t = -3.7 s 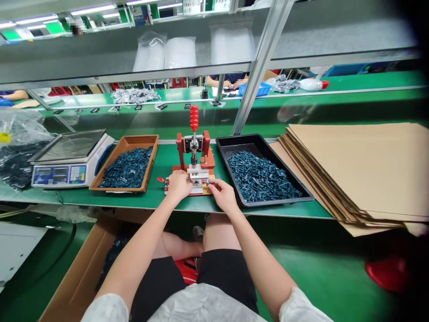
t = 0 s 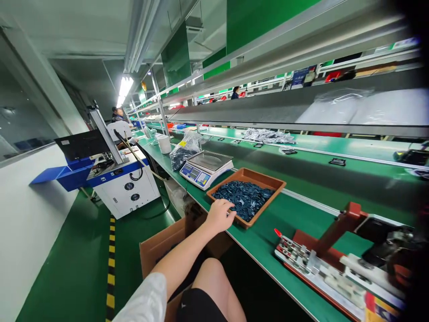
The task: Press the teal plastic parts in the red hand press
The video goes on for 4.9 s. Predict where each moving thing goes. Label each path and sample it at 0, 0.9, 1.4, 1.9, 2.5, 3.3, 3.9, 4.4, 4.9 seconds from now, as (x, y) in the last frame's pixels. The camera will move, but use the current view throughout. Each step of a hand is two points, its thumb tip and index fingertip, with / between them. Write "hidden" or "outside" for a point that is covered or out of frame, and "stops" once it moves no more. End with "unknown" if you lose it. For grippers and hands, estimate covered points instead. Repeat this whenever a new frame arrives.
left hand: (234, 212)/(235, 206) (239, 195)/(242, 195) (287, 251)/(294, 249) (302, 273)/(313, 269) unknown

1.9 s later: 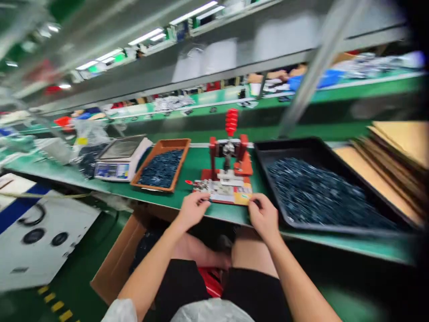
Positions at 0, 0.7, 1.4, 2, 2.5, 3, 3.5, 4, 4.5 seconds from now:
red ribbed press lever: (231, 123) (231, 123) (231, 123) (231, 123) (231, 123) (237, 150) (232, 120) stops
small red toggle clamp handle: (188, 182) (188, 182) (188, 182) (191, 180) hidden hidden hidden (197, 180) (191, 181)
small teal plastic part: hidden hidden (223, 189) hidden hidden hidden hidden hidden (197, 249)
right hand: (252, 202)/(250, 203) (250, 194)/(246, 192) (231, 185)/(227, 182) (230, 186)/(226, 183) (234, 186)/(230, 184) (236, 189)/(230, 184) (234, 186)/(229, 182) (229, 185)/(227, 180) (206, 248)/(197, 243)

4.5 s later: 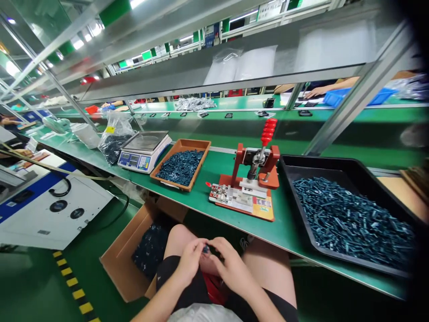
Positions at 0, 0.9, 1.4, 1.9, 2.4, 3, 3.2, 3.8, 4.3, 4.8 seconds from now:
red ribbed press lever: (268, 131) (268, 131) (268, 131) (268, 131) (268, 131) (268, 131) (268, 131) (268, 131) (268, 131) (268, 160)
small teal plastic part: hidden (331, 213) (306, 209) (285, 206) (267, 203) hidden hidden hidden hidden hidden
right hand: (217, 251)/(209, 244) (337, 205)/(334, 210) unknown

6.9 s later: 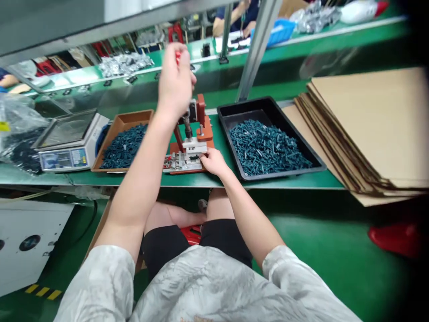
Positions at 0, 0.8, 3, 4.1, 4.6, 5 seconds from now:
red ribbed press lever: (178, 58) (175, 88) stops
left hand: (182, 54)/(187, 57) (159, 157)/(170, 158) (132, 157)/(136, 158) (187, 163)/(188, 163) (189, 168)/(188, 163) (189, 169)/(188, 164)
right hand: (200, 156)/(197, 157) (194, 165)/(190, 159) (207, 156)/(205, 155) (207, 164)/(206, 161) (198, 163)/(195, 162) (193, 163)/(188, 159)

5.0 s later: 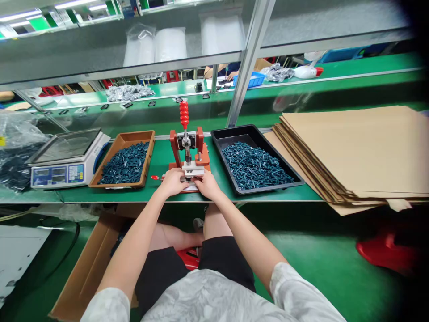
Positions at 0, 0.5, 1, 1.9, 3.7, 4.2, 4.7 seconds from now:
red ribbed press lever: (184, 114) (184, 114) (184, 114) (189, 147) (185, 117) stops
left hand: (188, 184)/(187, 179) (189, 183)/(189, 180) (172, 163)/(174, 158) (208, 148)/(205, 134) (116, 201)/(117, 196) (127, 173)/(124, 172) (127, 168)/(125, 169)

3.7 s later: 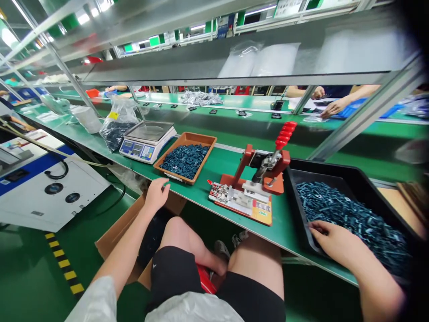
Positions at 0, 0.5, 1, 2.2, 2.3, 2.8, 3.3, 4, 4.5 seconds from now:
small teal plastic part: hidden hidden (335, 224) (263, 208) (263, 208) (260, 201) hidden hidden hidden
left hand: (169, 186)/(170, 182) (183, 165)/(180, 163) (184, 161)/(181, 161) (240, 195)/(240, 196) (239, 195)/(241, 194) (241, 196)/(242, 195) (241, 202)/(241, 198) (233, 175)/(235, 169) (269, 141)/(266, 121)

